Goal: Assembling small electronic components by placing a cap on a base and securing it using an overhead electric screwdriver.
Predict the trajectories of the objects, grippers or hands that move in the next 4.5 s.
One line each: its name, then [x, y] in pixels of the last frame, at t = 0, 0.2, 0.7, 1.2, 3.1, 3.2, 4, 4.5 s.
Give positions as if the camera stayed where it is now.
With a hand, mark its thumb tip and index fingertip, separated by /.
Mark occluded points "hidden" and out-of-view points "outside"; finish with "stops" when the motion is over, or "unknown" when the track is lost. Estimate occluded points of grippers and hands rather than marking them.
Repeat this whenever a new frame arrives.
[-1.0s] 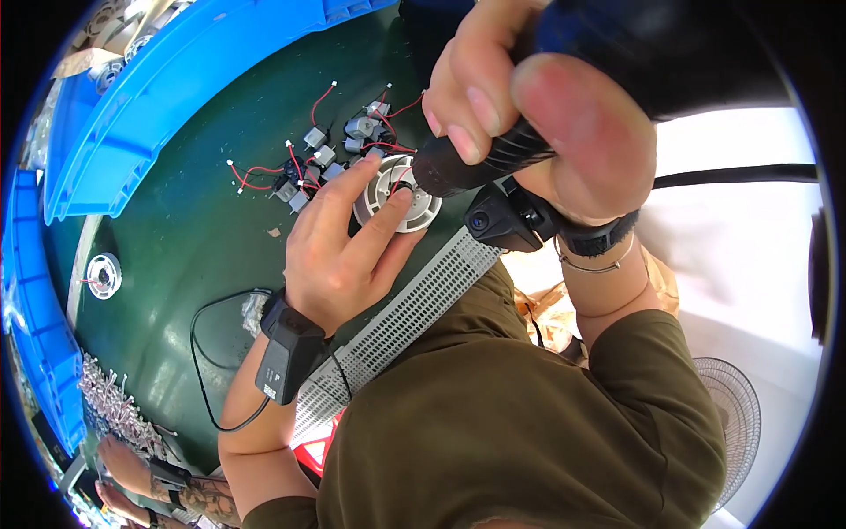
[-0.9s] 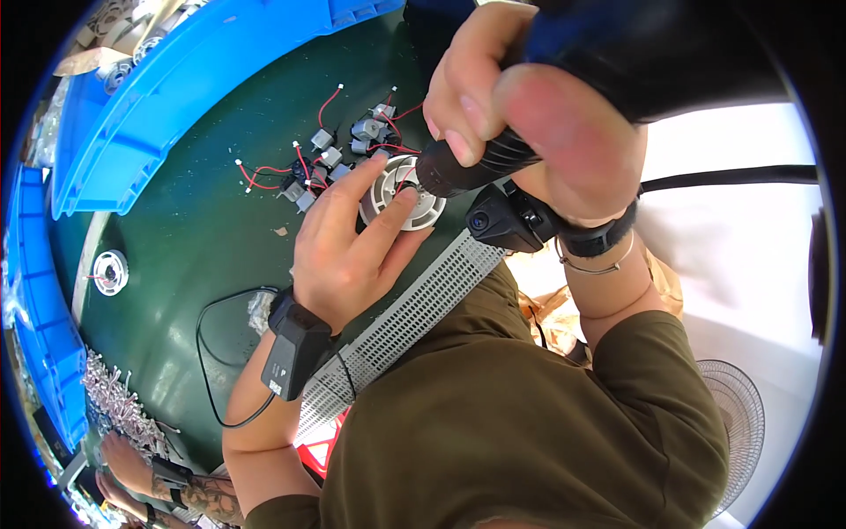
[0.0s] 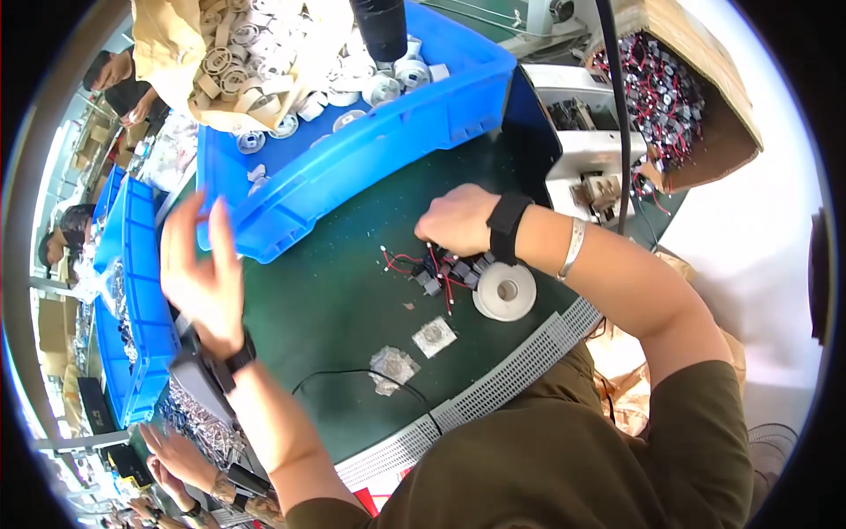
black electric screwdriver: [379, 24] [379, 24] [379, 24] [379, 24] [637, 162] [637, 162] [603, 191] [602, 192]
round white plastic cap: hidden [266, 67] [260, 80] [483, 285] [478, 292] [478, 292] [493, 284] [500, 282]
small grey motor with red wires: hidden [415, 233] [429, 205] [498, 280] [484, 291] [484, 291] [496, 285] [501, 284]
left hand: [218, 204]/[202, 191] [269, 69]/[261, 59] [247, 81]/[252, 79] [470, 284]/[464, 264] [481, 318]/[486, 288] [481, 318]/[486, 288] [496, 313]/[498, 288] [499, 312]/[501, 287]
right hand: [450, 237]/[444, 238] [429, 237]/[415, 229] [432, 227]/[439, 197] [508, 292]/[499, 263] [668, 132]/[673, 102] [668, 134]/[672, 105] [640, 158]/[615, 108] [567, 197]/[547, 127]

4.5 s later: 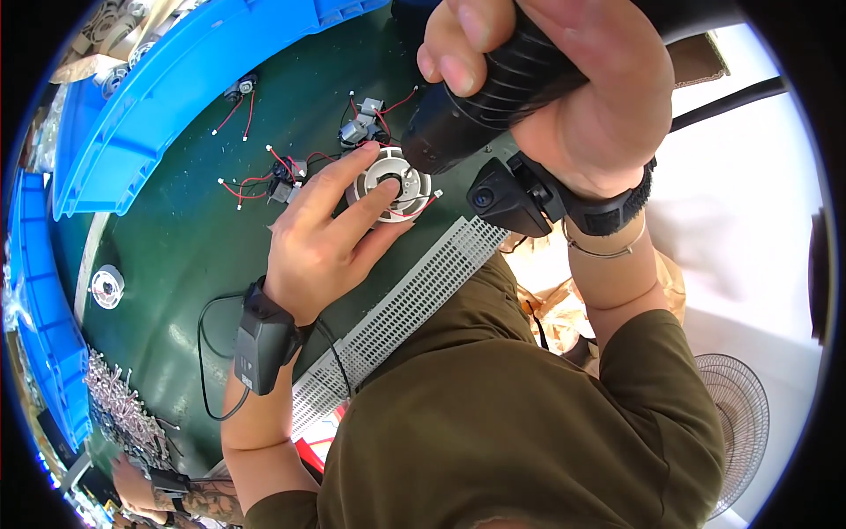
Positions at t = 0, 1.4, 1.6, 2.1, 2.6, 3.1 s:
black electric screwdriver: [529, 66] outside stops
round white plastic cap: [393, 185] [104, 263] stops
round white plastic cap: hidden hidden hidden hidden outside [391, 193]
small grey motor with red wires: [246, 86] [232, 87] [240, 105] [247, 108] [258, 111] [258, 111]
small grey motor with red wires: [233, 94] [232, 96] [248, 97] [290, 100] [342, 108] [429, 102]
left hand: [393, 223]/[390, 188] [78, 218]/[64, 205] [147, 26]/[148, 15] [244, 5]/outside outside [376, 230]/[383, 143]
right hand: outside [253, 121]/[258, 111] [263, 116]/[270, 113] [276, 117]/[281, 111] [371, 159]/[344, 140] [447, 132]/[429, 86]

